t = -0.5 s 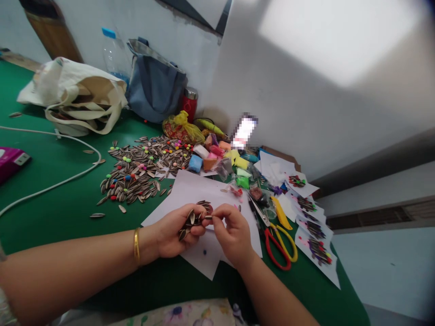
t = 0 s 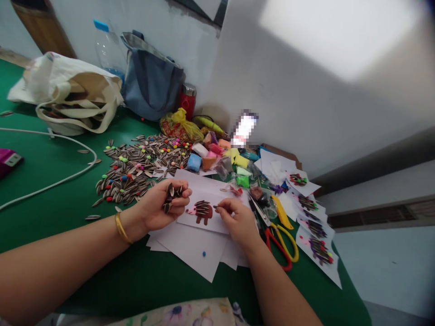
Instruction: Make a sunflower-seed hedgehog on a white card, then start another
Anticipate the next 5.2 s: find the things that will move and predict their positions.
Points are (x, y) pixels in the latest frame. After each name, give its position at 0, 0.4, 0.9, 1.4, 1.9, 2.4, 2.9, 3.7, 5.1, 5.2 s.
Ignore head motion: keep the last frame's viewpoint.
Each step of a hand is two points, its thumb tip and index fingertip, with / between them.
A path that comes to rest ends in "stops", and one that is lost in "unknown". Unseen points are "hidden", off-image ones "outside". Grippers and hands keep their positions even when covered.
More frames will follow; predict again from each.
handful of sunflower seeds: (172, 196) (174, 197) (174, 198) (175, 199) (175, 199) (175, 199) (175, 199) (180, 210) (189, 219) (192, 221)
striped sunflower seed: (216, 207) (215, 213) (212, 215) (209, 216) (208, 215) (207, 215) (207, 216) (207, 216) hidden hidden
left hand: (185, 186)/(181, 188) (185, 190)/(185, 187) (187, 190)/(186, 188) (187, 190)/(186, 188) (187, 190)/(186, 188) (187, 191)/(186, 189) (188, 191)/(187, 190) (195, 195)/(195, 197) (201, 204)/(207, 210) (200, 203)/(204, 211)
right hand: (219, 208)/(217, 208) (220, 214)/(214, 212) (218, 216)/(214, 217) (215, 217)/(210, 218) (213, 216)/(208, 218) (212, 215)/(206, 216) (212, 215)/(207, 216) (216, 212)/(211, 211) (188, 233)/(185, 234) (198, 228)/(194, 229)

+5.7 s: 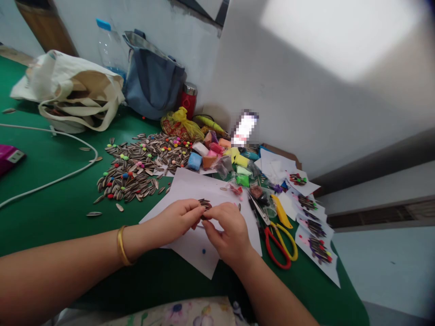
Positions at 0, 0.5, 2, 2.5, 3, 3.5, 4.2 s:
handful of sunflower seeds: hidden hidden hidden (181, 198) (190, 221) (182, 201) (182, 202)
striped sunflower seed: (204, 217) (219, 201) (211, 202) (211, 203) hidden hidden hidden
striped sunflower seed: hidden hidden hidden hidden (197, 211) (218, 202) (212, 206)
left hand: (208, 209)/(199, 224) (196, 187)/(192, 202) (193, 183)/(189, 194) (190, 178)/(191, 193) (203, 192)/(205, 220) (193, 186)/(197, 194) (193, 187)/(196, 194)
right hand: (205, 220)/(203, 219) (222, 203)/(219, 205) (215, 205)/(209, 206) (215, 205)/(211, 205) (202, 212)/(198, 206) (224, 202)/(221, 204) (215, 207)/(215, 210)

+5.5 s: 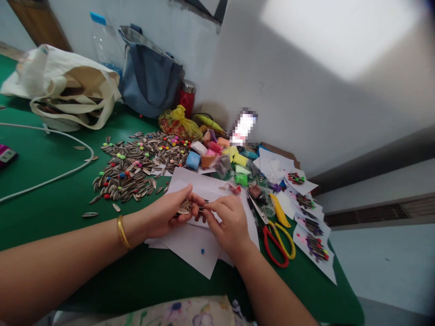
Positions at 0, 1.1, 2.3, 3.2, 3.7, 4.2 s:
handful of sunflower seeds: (185, 208) (189, 218) (181, 206) (182, 206) (183, 204) (187, 213)
striped sunflower seed: (203, 207) (203, 212) (213, 207) (210, 207) (210, 208) hidden
left hand: (194, 185)/(202, 203) (205, 204)/(203, 216) (195, 190)/(194, 200) (195, 189)/(194, 200) (191, 184)/(197, 200) (189, 189)/(202, 201)
right hand: (207, 210)/(205, 208) (209, 211)/(208, 216) (216, 208)/(215, 211) (214, 208)/(214, 212) (213, 208)/(214, 210) (194, 228)/(191, 220)

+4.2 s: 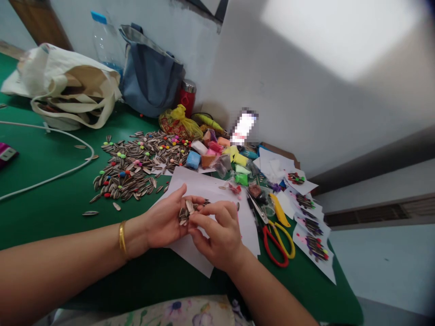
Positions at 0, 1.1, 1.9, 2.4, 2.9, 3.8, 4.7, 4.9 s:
handful of sunflower seeds: (187, 212) (190, 220) (186, 227) (192, 223) (187, 224) hidden hidden hidden
striped sunflower seed: hidden hidden hidden (198, 212) (206, 210) (221, 207) (211, 208) (211, 208)
left hand: (189, 188)/(202, 200) (197, 196)/(206, 205) (198, 198)/(211, 210) (203, 202)/(206, 211) (208, 208)/(200, 217) (203, 195)/(200, 199) (198, 193)/(196, 198) (198, 193)/(196, 198)
right hand: (194, 226)/(191, 219) (202, 217)/(195, 212) (190, 222)/(186, 221) (205, 214)/(199, 211) (211, 210)/(206, 207) (225, 206)/(224, 210) (214, 210)/(214, 213) (213, 209)/(213, 213)

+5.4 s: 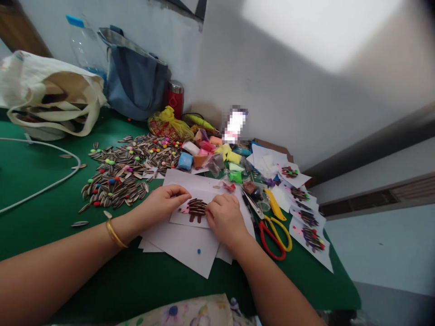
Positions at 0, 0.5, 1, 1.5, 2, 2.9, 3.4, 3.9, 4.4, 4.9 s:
striped sunflower seed: hidden hidden hidden (197, 218) (209, 213) (206, 213) (204, 212) (204, 212) (205, 212) hidden
left hand: (191, 195)/(190, 200) (168, 173)/(170, 173) (159, 167)/(155, 171) (204, 213)/(196, 224) (189, 200)/(190, 205) (179, 202)/(184, 198) (181, 202)/(183, 201) (181, 203)/(183, 202) (180, 202)/(183, 202) (180, 202)/(185, 198)
right hand: (207, 210)/(207, 213) (215, 203)/(215, 206) (215, 203)/(214, 205) (200, 220)/(195, 221) (216, 212)/(214, 215) (210, 214)/(211, 216) (208, 211)/(209, 215) (208, 211)/(208, 215) (209, 210)/(210, 211) (216, 206)/(206, 198)

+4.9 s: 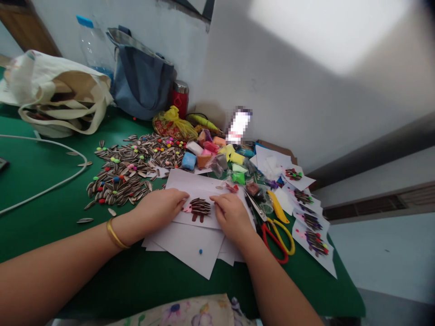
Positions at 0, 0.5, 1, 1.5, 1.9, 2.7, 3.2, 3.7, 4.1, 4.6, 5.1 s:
handful of sunflower seeds: hidden hidden hidden hidden hidden (174, 196) (184, 209) (174, 200) (168, 192) hidden hidden
striped sunflower seed: hidden hidden hidden hidden hidden hidden (204, 205) (220, 199) (219, 205) (216, 202) (206, 202)
left hand: (183, 201)/(188, 198) (185, 203)/(192, 199) (185, 206)/(191, 202) (185, 208)/(191, 204) (185, 203)/(193, 196) (178, 178)/(190, 186) (183, 186)/(202, 194) (181, 183)/(188, 189) (182, 179)/(183, 185) (183, 180)/(184, 182) (185, 200)/(188, 202)
right hand: (218, 206)/(209, 199) (212, 208)/(200, 196) (209, 209)/(198, 197) (209, 209)/(197, 197) (217, 204)/(207, 197) (220, 199)/(214, 198) (208, 207)/(203, 199) (224, 202)/(222, 203) (223, 206)/(221, 207) (221, 205)/(218, 205) (209, 204)/(205, 205)

